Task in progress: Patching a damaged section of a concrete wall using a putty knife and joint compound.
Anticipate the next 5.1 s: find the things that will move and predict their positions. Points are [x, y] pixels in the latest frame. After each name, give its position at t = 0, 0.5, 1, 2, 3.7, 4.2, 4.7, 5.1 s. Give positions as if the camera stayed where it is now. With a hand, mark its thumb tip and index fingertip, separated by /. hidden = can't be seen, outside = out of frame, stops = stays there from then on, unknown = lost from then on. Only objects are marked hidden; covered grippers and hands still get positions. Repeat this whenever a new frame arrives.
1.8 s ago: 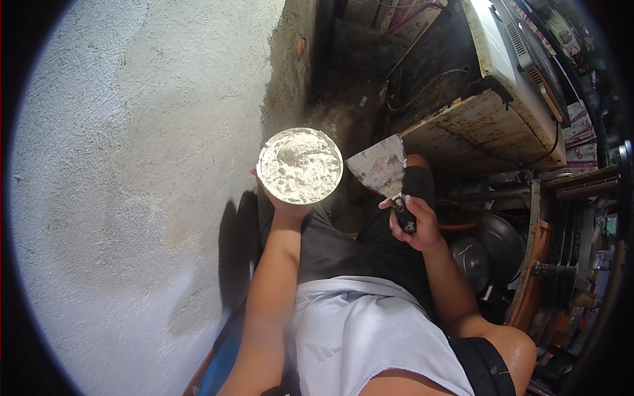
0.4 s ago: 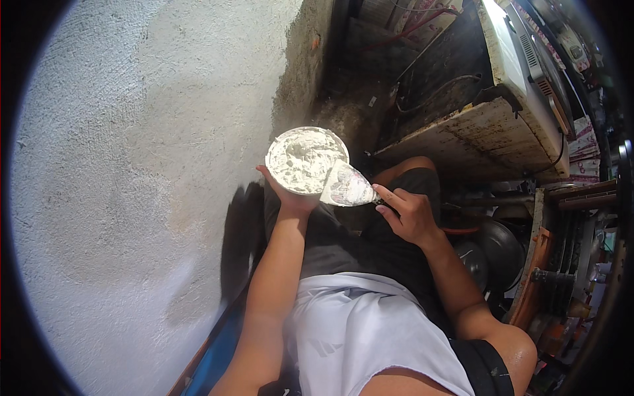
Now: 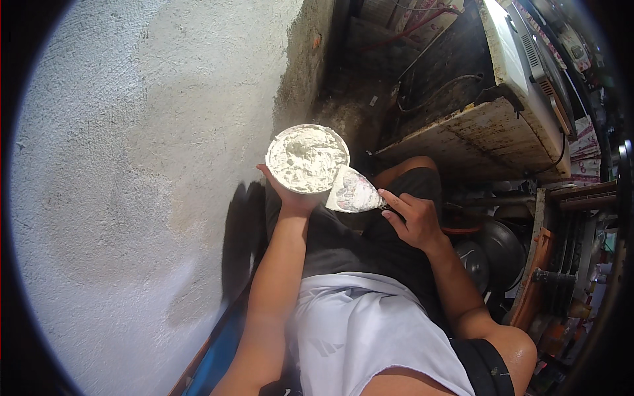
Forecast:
round tub of white joint compound: [307, 158] [308, 157] [313, 155] [298, 154] [356, 160] [362, 165] [353, 165] [347, 163]
putty knife with black handle: [364, 194] [380, 193] [390, 177] [373, 173] [418, 161] [405, 152] [382, 154] [373, 165]
left hand: [256, 166]/[300, 136] [256, 165]/[298, 132] [265, 158]/[306, 132] [256, 163]/[283, 135] [317, 144]/[352, 132] [324, 142]/[362, 136] [315, 142]/[355, 134] [310, 141]/[352, 134]
right hand: [387, 214]/[385, 191] [401, 208]/[398, 190] [412, 193]/[388, 205] [391, 197]/[394, 182] [433, 194]/[441, 175] [421, 185]/[429, 161] [401, 186]/[406, 163] [394, 195]/[398, 173]

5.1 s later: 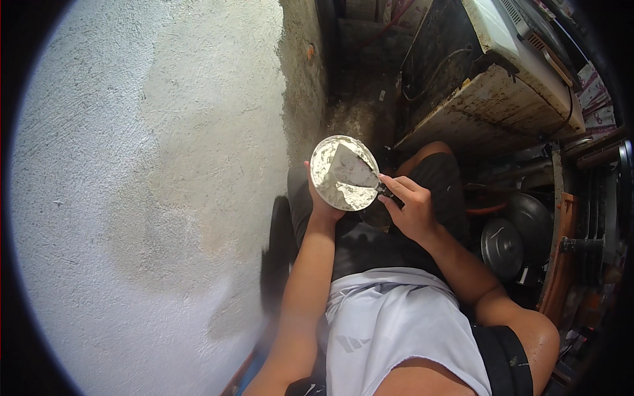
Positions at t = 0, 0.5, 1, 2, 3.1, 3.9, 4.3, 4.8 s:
round tub of white joint compound: [344, 173] [339, 175] [331, 158] [316, 108] [322, 104] [323, 103] [324, 103] [327, 110]
putty knife with black handle: [361, 173] [380, 163] [356, 51] [310, 27] [307, 17] [309, 21] [310, 13] [306, 21]
left hand: [307, 161]/[344, 146] [302, 169]/[337, 147] [309, 146]/[332, 138] [299, 95]/[312, 107] [318, 98]/[316, 105] unknown
right hand: [386, 196]/[384, 176] [403, 189]/[398, 182] [370, 61]/[373, 53] [321, 30]/[320, 25] [321, 24]/[321, 19] [326, 23]/[324, 22] [327, 18]/[326, 16] [323, 22]/[323, 21]

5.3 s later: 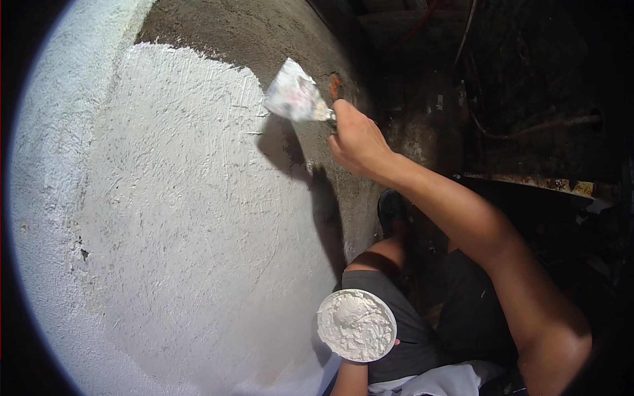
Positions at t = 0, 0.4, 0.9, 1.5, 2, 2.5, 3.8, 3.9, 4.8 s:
round tub of white joint compound: [357, 325] [359, 327] [387, 334] [354, 329] [356, 327] [364, 335] [348, 337] [350, 336] [367, 324]
putty knife with black handle: [306, 101] [292, 153] [320, 137] [282, 126] [278, 132] [329, 119] [276, 156] [273, 160] [344, 113]
left hand: [316, 330]/[352, 298] [330, 331]/[365, 297] [370, 342]/[388, 302] [330, 343]/[358, 303] [332, 336]/[362, 303] [330, 337]/[366, 305] [323, 350]/[348, 310] [326, 345]/[354, 308] [347, 326]/[372, 296]
right hand: [339, 128]/[343, 118] [332, 185]/[336, 175] [377, 144]/[375, 132] [329, 122]/[324, 116] [329, 125]/[323, 120] [363, 118]/[359, 114] [321, 143]/[315, 137] [315, 147]/[309, 142] [377, 122]/[372, 117]

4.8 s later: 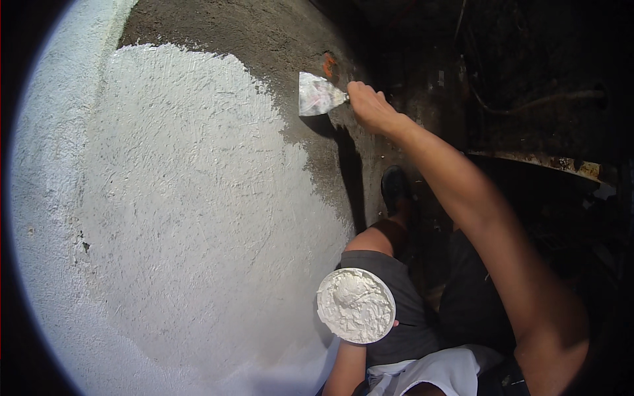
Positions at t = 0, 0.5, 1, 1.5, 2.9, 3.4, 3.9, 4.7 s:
round tub of white joint compound: [356, 306] [342, 303] [341, 322] [362, 309] [354, 314] [344, 356] [333, 394] outside
putty knife with black handle: [325, 96] [282, 130] [329, 114] [325, 115] [338, 97] [331, 121] [305, 219] outside
left hand: [334, 307]/[362, 278] [326, 319]/[347, 280] [319, 336]/[342, 294] [339, 323]/[364, 280] [326, 312]/[358, 281] unknown
right hand: [359, 103]/[354, 98] [313, 118]/[310, 116] [357, 144]/[349, 146] [353, 125]/[354, 115] [363, 106]/[357, 98] [361, 122]/[353, 115] [370, 255]/[358, 243] outside

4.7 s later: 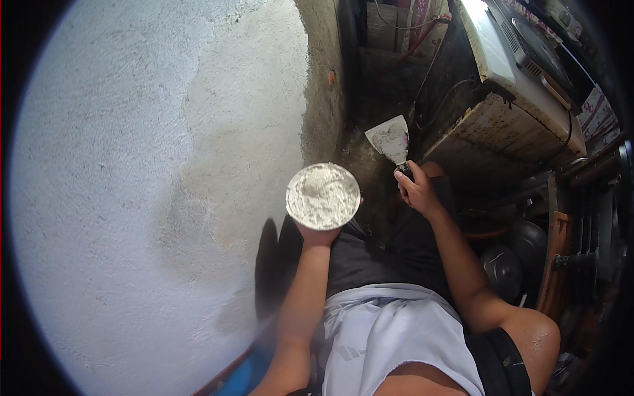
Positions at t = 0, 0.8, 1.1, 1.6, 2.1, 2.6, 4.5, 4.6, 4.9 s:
round tub of white joint compound: [323, 196] [322, 193] [325, 169] [328, 159] [325, 165] [332, 161] [344, 161] [332, 161] [319, 158]
putty knife with black handle: [394, 148] [399, 160] [406, 142] [380, 140] [334, 150] [353, 154] [371, 173] [360, 170] [349, 167]
left hand: [294, 194]/[321, 172] [292, 184]/[320, 171] [301, 171]/[322, 151] [304, 163]/[321, 145] [300, 165]/[318, 149] [311, 161]/[328, 146] [362, 167]/[355, 148] [325, 164]/[336, 146] [298, 162]/[321, 143]
right hand: [397, 173]/[399, 177] [389, 182]/[393, 188] [401, 160]/[405, 166] [388, 161]/[389, 158] [354, 168]/[356, 157] [372, 168]/[376, 165] [243, 292]/[277, 347] [280, 284]/[307, 316] [357, 229]/[364, 218]

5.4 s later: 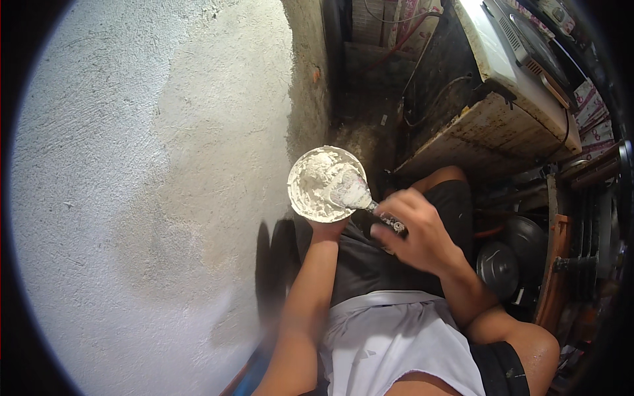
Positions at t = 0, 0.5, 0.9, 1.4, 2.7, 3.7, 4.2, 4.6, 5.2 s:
round tub of white joint compound: [326, 184] [345, 185] [342, 188] [356, 189] [350, 189] [344, 189] [335, 191] [328, 180] [323, 200]
putty knife with black handle: [360, 197] [379, 194] [375, 189] [373, 186] [389, 201] [375, 207] [368, 208] [376, 180] [365, 105]
left hand: [305, 184]/[327, 164] [324, 187]/[342, 165] [312, 191]/[332, 170] [326, 188]/[345, 171] [320, 189]/[338, 169] [313, 190]/[337, 168] [311, 189]/[330, 169] [305, 180]/[326, 158] [295, 203]/[319, 180]
right hand: [381, 234]/[385, 218] [401, 219]/[408, 207] [398, 213]/[405, 202] [401, 206]/[401, 190] [409, 212]/[412, 202] [399, 219]/[402, 209] [394, 219]/[395, 211] [408, 204]/[396, 207] [386, 121]/[389, 106]

